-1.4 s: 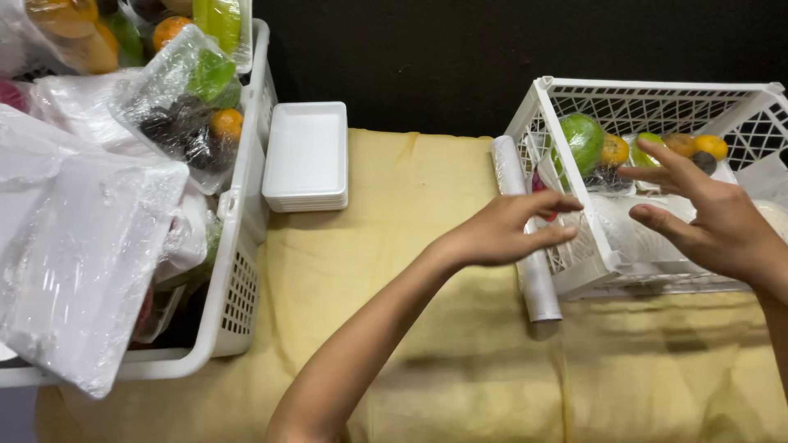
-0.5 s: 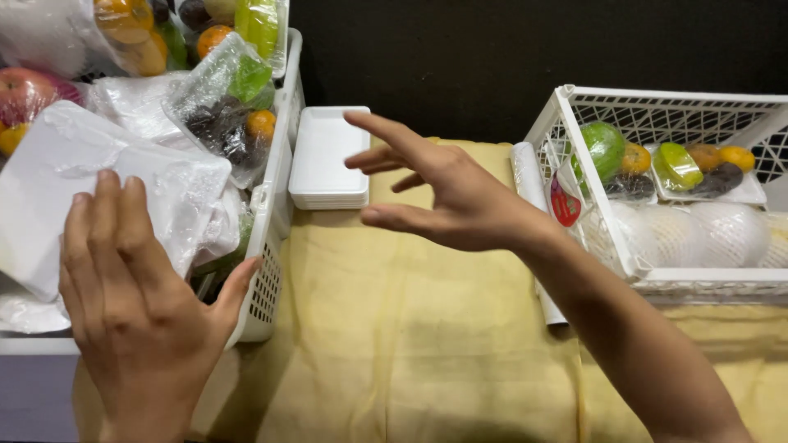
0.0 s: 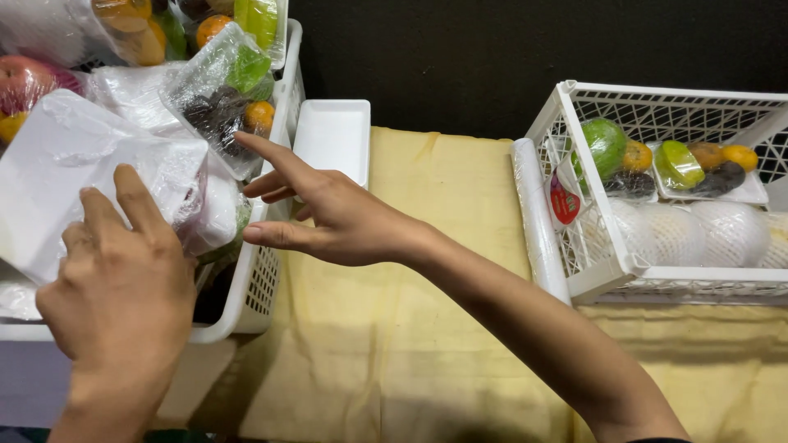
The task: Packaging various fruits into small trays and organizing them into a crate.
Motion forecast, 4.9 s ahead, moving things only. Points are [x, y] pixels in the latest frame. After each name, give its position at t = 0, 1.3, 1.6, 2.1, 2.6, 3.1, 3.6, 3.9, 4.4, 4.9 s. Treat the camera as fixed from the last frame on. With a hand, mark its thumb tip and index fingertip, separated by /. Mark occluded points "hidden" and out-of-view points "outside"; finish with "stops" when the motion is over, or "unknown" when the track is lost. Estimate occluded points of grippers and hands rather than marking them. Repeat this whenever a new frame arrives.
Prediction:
wrapped tray of two pink-netted fruits: [158, 203] [435, 241] [438, 236] [442, 242] [444, 244] [446, 244] [445, 249] [441, 251] stops
left hand: [143, 231]/[116, 169] [428, 279]/[452, 201] [453, 200]/[451, 198] [459, 194]/[454, 199] [454, 204]/[441, 210] [451, 195]/[447, 202] [444, 206]/[447, 210] [441, 210]/[442, 213] [452, 216]/[448, 221] [454, 218]/[458, 216]
right hand: [252, 238]/[240, 138] [469, 214]/[461, 190] [481, 218]/[479, 198] [470, 203]/[466, 204] [481, 190]/[480, 198] [482, 185]/[486, 193] [478, 215]/[483, 184] [486, 214]/[484, 189] [489, 201]/[476, 199] [477, 202]/[466, 217]

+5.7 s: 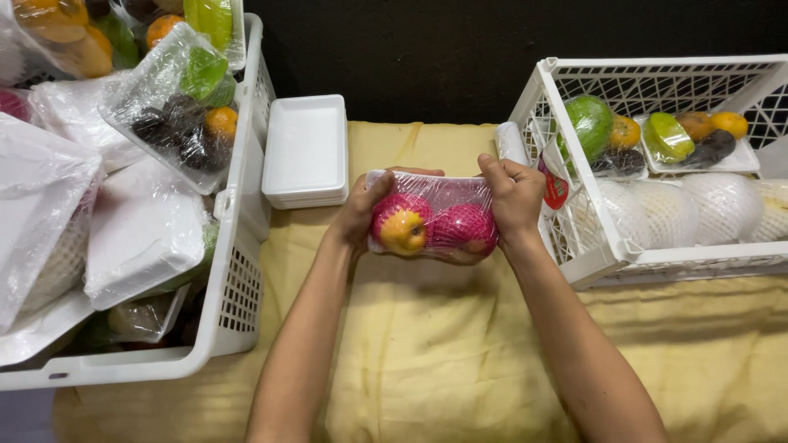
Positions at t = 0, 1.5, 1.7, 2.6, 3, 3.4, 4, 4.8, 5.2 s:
wrapped tray of two pink-netted fruits: [433, 217] [439, 203] [448, 209] [435, 216] [435, 212] [433, 203] stops
left hand: [410, 167]/[431, 181] [370, 170]/[399, 163] [377, 177]/[405, 169] [367, 178]/[396, 168] [366, 177]/[393, 166] [364, 175]/[390, 161] stops
right hand: [486, 159]/[488, 188] [495, 184]/[489, 174] [504, 181]/[502, 169] [511, 176]/[500, 162] [524, 170]/[522, 139] [521, 164]/[508, 168] [510, 163]/[503, 164] [500, 182]/[483, 187] [529, 160]/[485, 141]

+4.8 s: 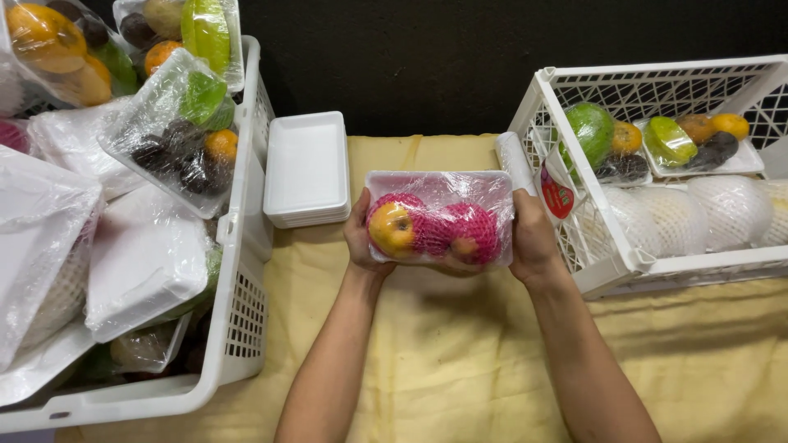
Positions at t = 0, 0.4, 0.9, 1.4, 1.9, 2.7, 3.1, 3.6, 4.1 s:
wrapped tray of two pink-netted fruits: [438, 219] [440, 214] [437, 213] [452, 196] [463, 189] [443, 206] [445, 209] [465, 214] [748, 112]
left hand: [369, 193]/[398, 179] [371, 189]/[398, 176] [372, 186]/[398, 176] [385, 182]/[413, 173] [385, 185]/[418, 167] [382, 184]/[411, 185] [385, 186]/[413, 184] [371, 185]/[436, 187] [428, 200]/[456, 204]
right hand: [505, 194]/[488, 200] [536, 173]/[489, 155] [512, 170]/[465, 186] [522, 164]/[470, 182] [526, 169]/[489, 171] [439, 265]/[436, 182] [443, 258]/[442, 185] [464, 266]/[464, 206] [727, 163]/outside

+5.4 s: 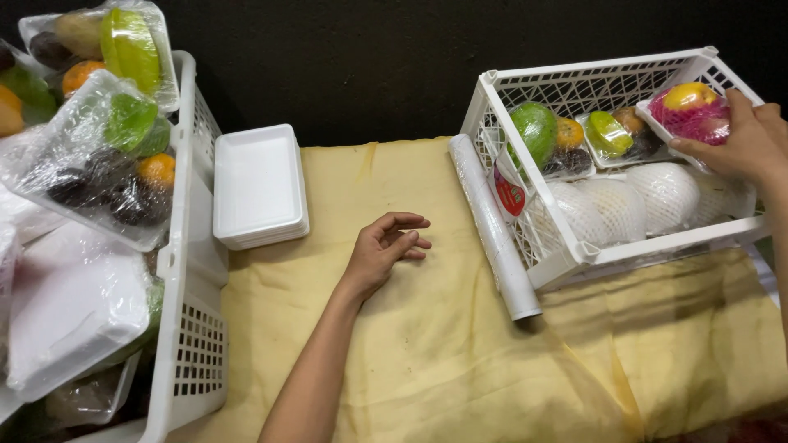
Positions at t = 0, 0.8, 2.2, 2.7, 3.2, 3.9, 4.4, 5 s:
wrapped tray of two pink-netted fruits: [696, 117] [683, 117] hidden hidden [657, 111] [653, 107] [667, 107] [674, 109]
left hand: [416, 234]/[421, 223] [426, 270]/[432, 258] outside/[176, 409] outside/[162, 404] outside/[171, 413] outside/[182, 420] outside/[186, 408] outside
right hand: [673, 142]/[729, 89] [622, 121]/[645, 63] unknown

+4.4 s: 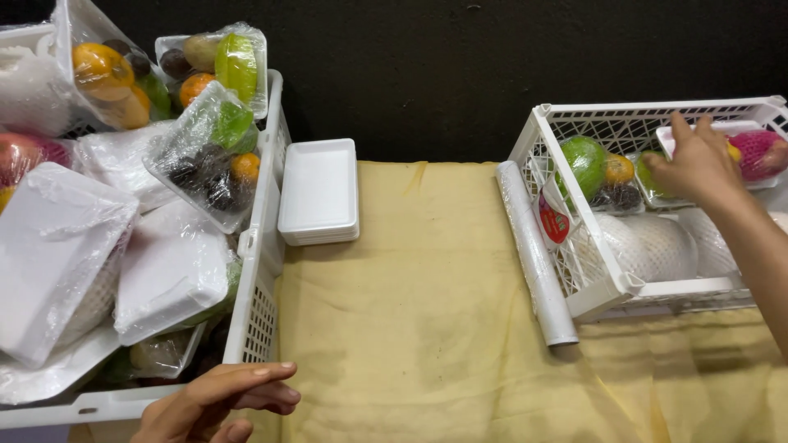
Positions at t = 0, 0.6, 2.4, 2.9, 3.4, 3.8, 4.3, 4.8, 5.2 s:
wrapped tray with white-netted pear and pink-netted apple: [59, 256] [59, 256] [62, 240] [59, 230] [104, 172] [334, 219] [410, 216] [414, 222] [432, 253]
left hand: [248, 430]/[264, 371] [135, 294]/[58, 251] [90, 275]/[22, 203] [104, 257]/[71, 251] [150, 242]/[135, 190] [333, 293]/[317, 205] [340, 215]/[346, 159] [345, 204]/[374, 193] [385, 222]/[395, 217]
right hand: [644, 159]/[675, 110] [460, 180]/[452, 120] [287, 232]/[274, 195] [315, 225]/[300, 194] [343, 213]/[333, 162] [431, 209]/[399, 109] [484, 200]/[474, 167] [474, 186]/[457, 178] [464, 216]/[458, 211]

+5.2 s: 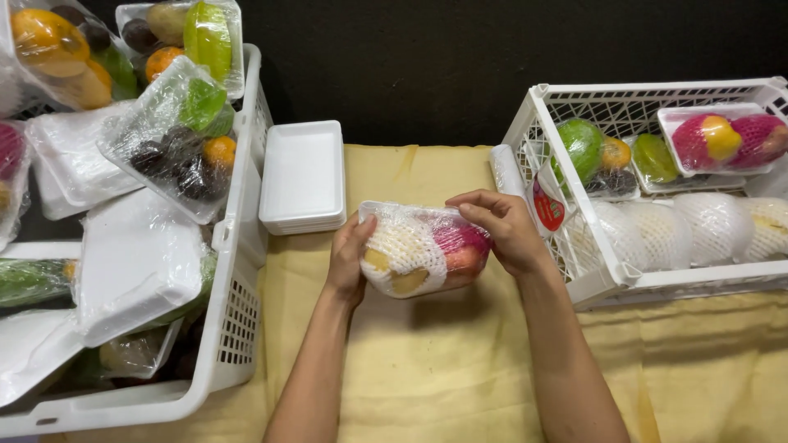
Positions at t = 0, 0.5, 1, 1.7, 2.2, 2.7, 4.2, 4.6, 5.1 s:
wrapped tray with white-netted pear and pink-netted apple: [424, 249] [417, 260] [420, 264] [417, 267] [417, 266] [415, 266] [412, 272] [415, 271] [429, 225]
left hand: [374, 216]/[385, 210] [388, 222]/[389, 222] [411, 214]/[411, 222] [409, 213]/[409, 216] [412, 220]/[411, 217] [416, 220]/[416, 216] [386, 236]/[409, 233] [409, 201]/[414, 207] [333, 167]/[373, 161]
right hand: [458, 209]/[451, 204] [450, 217]/[449, 219] [450, 211]/[450, 210] [447, 213]/[448, 200] [456, 223]/[446, 214] [466, 228]/[444, 221] [435, 255]/[425, 241] [440, 247]/[436, 244] [473, 194]/[476, 230]

